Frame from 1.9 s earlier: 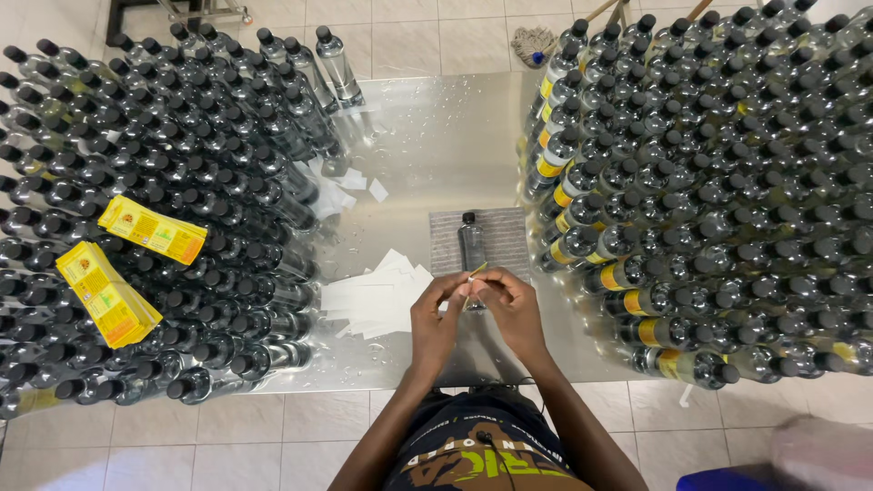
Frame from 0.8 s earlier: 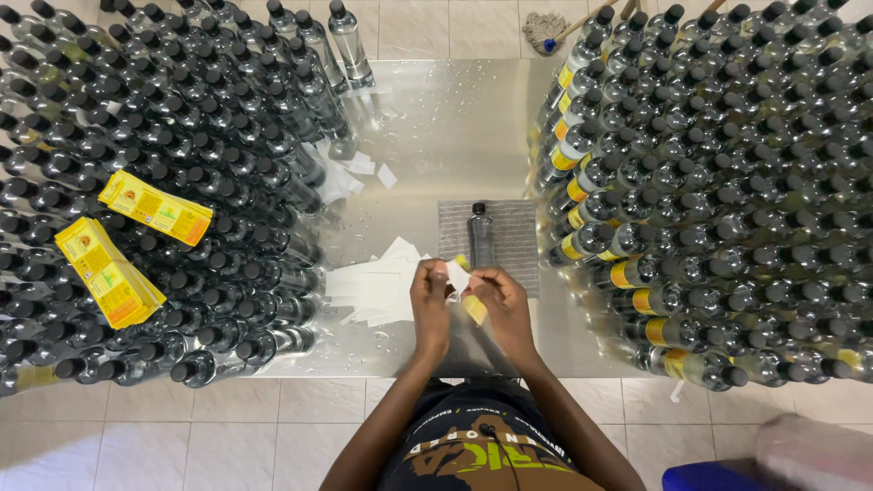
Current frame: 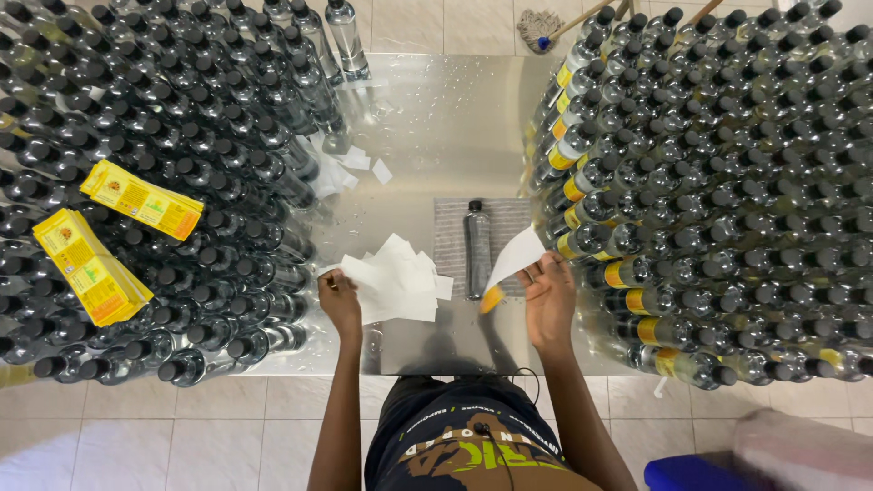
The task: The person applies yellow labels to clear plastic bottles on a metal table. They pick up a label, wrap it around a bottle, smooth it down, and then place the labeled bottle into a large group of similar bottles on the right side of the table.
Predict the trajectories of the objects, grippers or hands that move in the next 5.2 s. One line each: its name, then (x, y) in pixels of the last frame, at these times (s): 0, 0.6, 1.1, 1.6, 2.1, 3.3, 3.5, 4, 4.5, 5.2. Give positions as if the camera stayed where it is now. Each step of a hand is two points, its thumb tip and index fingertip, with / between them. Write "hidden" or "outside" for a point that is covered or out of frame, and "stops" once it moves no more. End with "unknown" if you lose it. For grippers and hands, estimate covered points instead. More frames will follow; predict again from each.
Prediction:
clear plastic bottle with black cap: (477, 251) (477, 251) (477, 251) (477, 251) (477, 251) (477, 251) (477, 251) (482, 249) (466, 304) (472, 335)
yellow label: (511, 265) (483, 262) (476, 264) (476, 251) (477, 249) (474, 250) (473, 250) (473, 249) (451, 300) (465, 325)
white label backing paper: (371, 277) (380, 254) (380, 254) (380, 254) (380, 254) (380, 254) (380, 254) (380, 254) hidden hidden
left hand: (335, 274)/(340, 274) (488, 267)/(477, 253) (467, 260)/(462, 265) (465, 248)/(459, 259) (464, 246)/(463, 258) (465, 248)/(458, 256) (465, 250)/(456, 259) (464, 248)/(454, 254) (438, 234)/(441, 199) (456, 253)/(462, 219)
right hand: (548, 257)/(547, 256) (492, 257)/(494, 252) (499, 279)/(506, 268) (487, 244)/(493, 249) (487, 241)/(493, 245) (485, 241)/(492, 246) (482, 244)/(490, 249) (468, 269)/(516, 255) (482, 316)/(457, 278) (461, 287)/(500, 218)

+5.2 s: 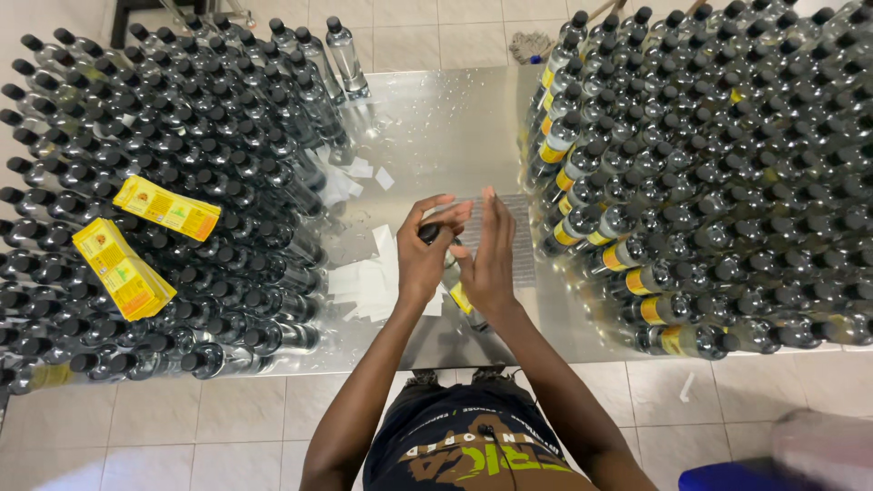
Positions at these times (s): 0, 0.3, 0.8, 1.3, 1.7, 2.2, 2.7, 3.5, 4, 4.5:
clear plastic bottle with black cap: (456, 277) (446, 262) (444, 264) (469, 281) (463, 262) (507, 262) (565, 289) (567, 220) hidden hidden
yellow label: (461, 297) (457, 288) (452, 274) (469, 277) (467, 264) (507, 263) (559, 297) (560, 226) hidden hidden
left hand: (448, 231)/(452, 199) (437, 227)/(439, 198) (425, 222)/(425, 189) (427, 199)/(448, 208) (431, 213)/(451, 222) (472, 224)/(484, 215) (578, 313)/(564, 267) (384, 323)/(374, 303) (341, 313)/(344, 300) (215, 276)/(207, 255)
right hand: (453, 258)/(487, 194) (445, 259)/(475, 201) (437, 293)/(460, 250) (502, 296)/(459, 330) (461, 298)/(476, 278) (506, 302)/(513, 269) (577, 289)/(588, 272) (573, 205)/(587, 187) (383, 84)/(376, 67) (355, 49)/(360, 40)

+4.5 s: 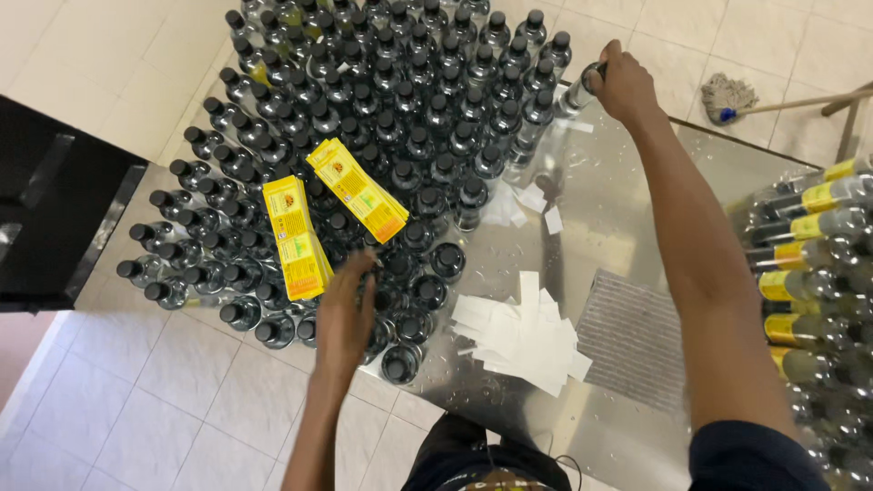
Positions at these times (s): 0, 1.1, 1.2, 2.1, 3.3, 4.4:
clear plastic bottle with black cap: (582, 90) (619, 329) (641, 351) (647, 337) stops
yellow label: hidden (557, 324) (584, 340) (701, 416) (648, 373) (647, 413)
left hand: (371, 280)/(372, 256) (523, 313)/(515, 292) (549, 326)/(542, 304) (680, 406)/(669, 386) (629, 370)/(624, 358) (656, 398)/(654, 392)
right hand: (594, 71)/(604, 62) (639, 278)/(642, 267) (660, 314)/(662, 301) (703, 440)/(727, 414) (641, 394)/(665, 372) (661, 401)/(664, 388)

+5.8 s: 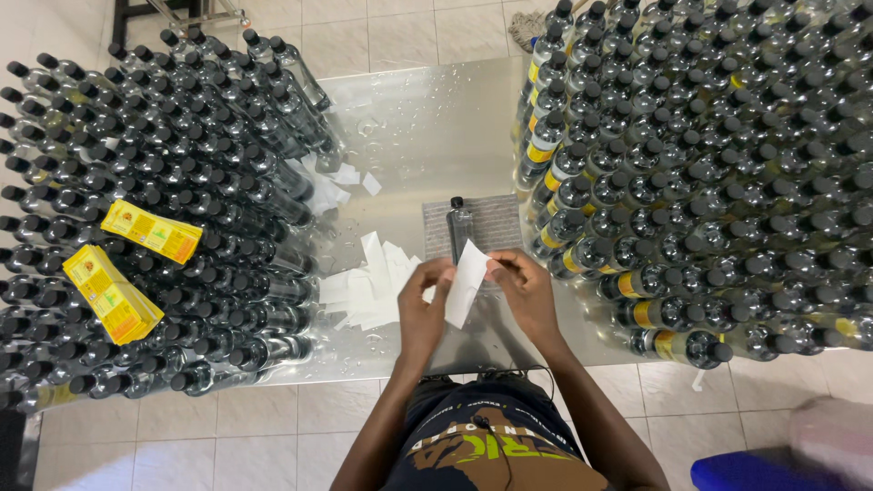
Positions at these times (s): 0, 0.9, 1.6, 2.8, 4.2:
yellow label: (465, 282) (475, 273) (458, 264) (496, 245) (465, 251)
white label backing paper: hidden hidden (434, 262) (353, 288) (375, 301)
left hand: (450, 274)/(450, 262) (452, 279)/(466, 264) (416, 269)/(428, 265) (360, 287)/(336, 274) (449, 251)/(446, 256)
right hand: (491, 266)/(488, 257) (462, 281)/(462, 273) (483, 269)/(482, 264) (523, 247)/(525, 244) (473, 249)/(481, 255)

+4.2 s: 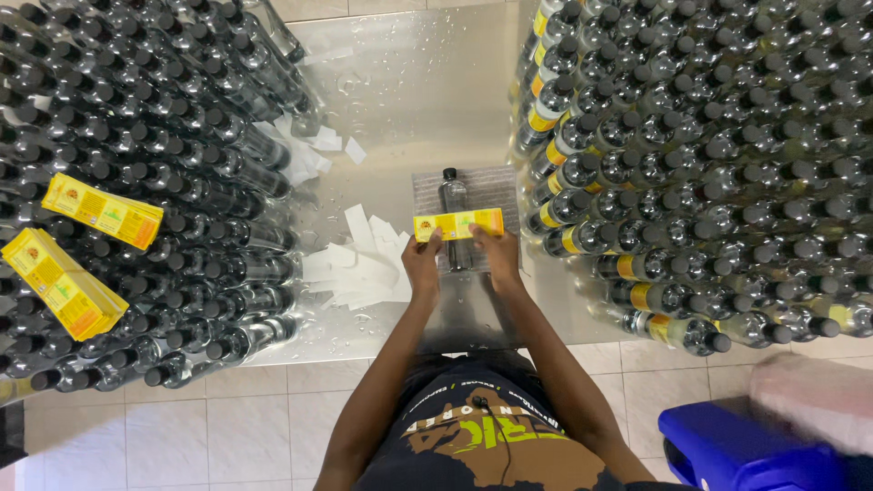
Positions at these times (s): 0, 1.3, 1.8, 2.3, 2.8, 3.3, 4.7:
clear plastic bottle with black cap: (456, 220) (456, 220) (456, 220) (456, 220) (455, 223) (412, 279) (420, 268)
yellow label: (458, 225) (457, 214) (456, 216) (458, 216) (457, 220) (410, 286) (424, 284)
left hand: (442, 226)/(438, 231) (441, 220)/(436, 227) (440, 220)/(435, 230) (444, 222)/(439, 230) (444, 225)/(438, 238) (362, 203)/(365, 143) (390, 198)/(394, 166)
right hand: (468, 223)/(475, 229) (465, 215)/(474, 219) (464, 217)/(474, 219) (462, 218)/(472, 221) (445, 246)/(501, 224) (452, 304)/(434, 237) (429, 284)/(440, 241)

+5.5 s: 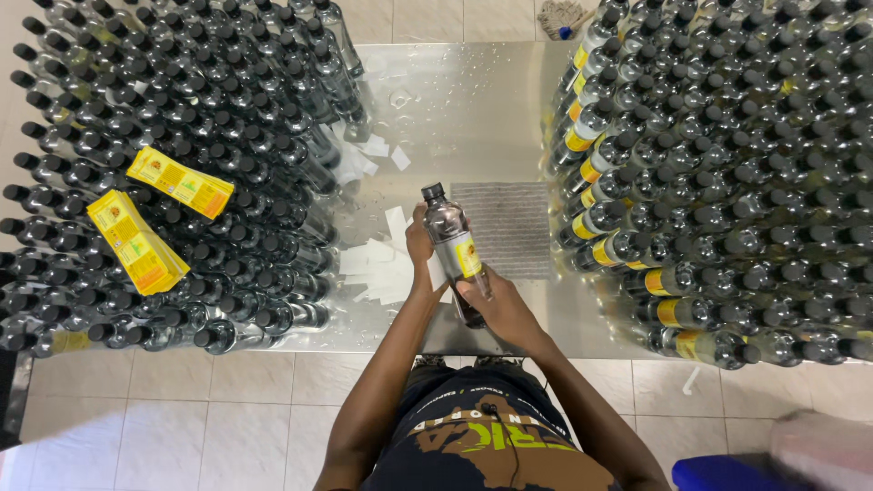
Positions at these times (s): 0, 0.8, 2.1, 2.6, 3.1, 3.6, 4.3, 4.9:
clear plastic bottle with black cap: (456, 255) (491, 235) (573, 41) stops
clear plastic bottle with black cap: hidden hidden hidden hidden (353, 83) (494, 223) (488, 211) (488, 211)
yellow label: (460, 256) (494, 243) (571, 42) stops
yellow label: hidden hidden hidden hidden hidden (189, 185) (422, 214) (497, 241)
left hand: (454, 203)/(448, 206) (497, 227)/(482, 194) (411, 305)/(398, 287) (380, 301)/(380, 287) (225, 224)/(208, 205) (217, 220)/(216, 205) (403, 221)/(388, 209) (479, 239)/(472, 225)
right hand: (464, 289)/(464, 272) (493, 283)/(498, 242) (586, 10)/(587, 9) (431, 75)/(423, 48) (342, 88)/(363, 66) (474, 204)/(504, 199) (428, 232)/(431, 197) (492, 252)/(495, 224)

